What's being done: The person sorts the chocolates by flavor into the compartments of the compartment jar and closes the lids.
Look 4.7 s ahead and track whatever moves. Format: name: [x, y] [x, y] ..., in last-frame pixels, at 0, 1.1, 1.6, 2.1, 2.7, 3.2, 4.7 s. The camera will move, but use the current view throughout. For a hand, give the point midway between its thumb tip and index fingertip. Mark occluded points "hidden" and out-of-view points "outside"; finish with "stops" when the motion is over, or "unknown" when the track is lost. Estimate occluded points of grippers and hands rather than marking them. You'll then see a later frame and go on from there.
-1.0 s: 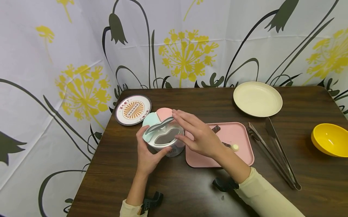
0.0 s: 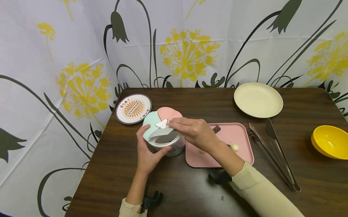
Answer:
left hand: [154, 135] [153, 135] [153, 135] [149, 133] [148, 133] [147, 131] [163, 136]
right hand: [166, 127] [171, 133] [169, 137] [168, 138] [168, 139] [176, 121] [167, 132]

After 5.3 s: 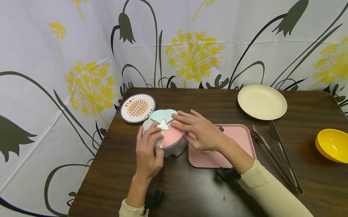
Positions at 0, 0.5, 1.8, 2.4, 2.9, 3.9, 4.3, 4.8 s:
left hand: [154, 141] [159, 137] [163, 136] [155, 132] [151, 130] [154, 132] [152, 129] [155, 132]
right hand: [171, 129] [172, 135] [174, 134] [170, 128] [170, 124] [205, 124] [234, 130] [263, 137]

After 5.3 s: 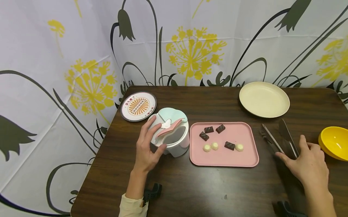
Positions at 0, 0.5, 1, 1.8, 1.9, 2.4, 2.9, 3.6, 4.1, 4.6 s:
metal tongs: [285, 151] [286, 152] [286, 151] [272, 155] [273, 155] [273, 154] [268, 147] [223, 140] [212, 137] [210, 136]
round white chocolate: [240, 147] [240, 147] [240, 147] [240, 147] [240, 147] [241, 144] [232, 137] [188, 136] [179, 135] [176, 135]
right hand: [280, 142] [277, 147] [271, 147] [258, 153] [257, 153] [260, 152] [255, 146] [214, 140] [202, 138] [199, 137]

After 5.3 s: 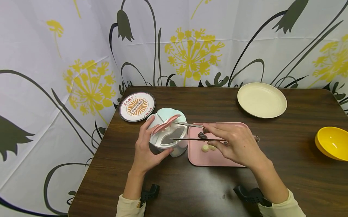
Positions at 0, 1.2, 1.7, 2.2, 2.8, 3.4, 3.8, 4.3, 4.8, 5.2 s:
metal tongs: [208, 134] [231, 135] [241, 146] [239, 147] [238, 146] [243, 142] [237, 138] [215, 136] [207, 135] [205, 135]
round white chocolate: [213, 148] [213, 148] [213, 148] [213, 148] [212, 145] [214, 139] [204, 135] [183, 136] [177, 135] [175, 135]
right hand: [198, 134] [221, 136] [229, 146] [228, 147] [228, 146] [233, 142] [230, 141] [209, 138] [201, 135] [198, 135]

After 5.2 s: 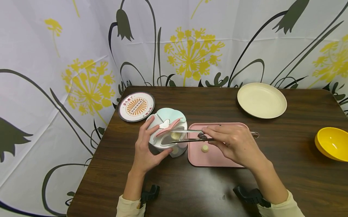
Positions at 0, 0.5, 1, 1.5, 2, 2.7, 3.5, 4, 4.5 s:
metal tongs: [206, 136] [206, 135] [209, 134] [227, 138] [232, 149] [230, 148] [235, 142] [227, 137] [212, 136]
round white chocolate: [205, 148] [205, 148] [205, 148] [205, 148] [205, 148] [204, 148] [205, 139] [194, 135] [179, 136]
right hand: [198, 136] [198, 135] [203, 135] [216, 138] [221, 148] [220, 148] [225, 142] [218, 139] [204, 137]

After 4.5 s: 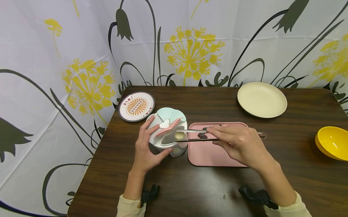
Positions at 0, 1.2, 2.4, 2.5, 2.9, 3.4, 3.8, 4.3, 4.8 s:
metal tongs: [212, 136] [206, 134] [224, 137] [228, 138] [243, 142] [265, 150] [282, 153] [290, 153] [289, 155]
right hand: [204, 137] [198, 135] [216, 137] [219, 139] [233, 142] [253, 149] [269, 148] [282, 150] [282, 152]

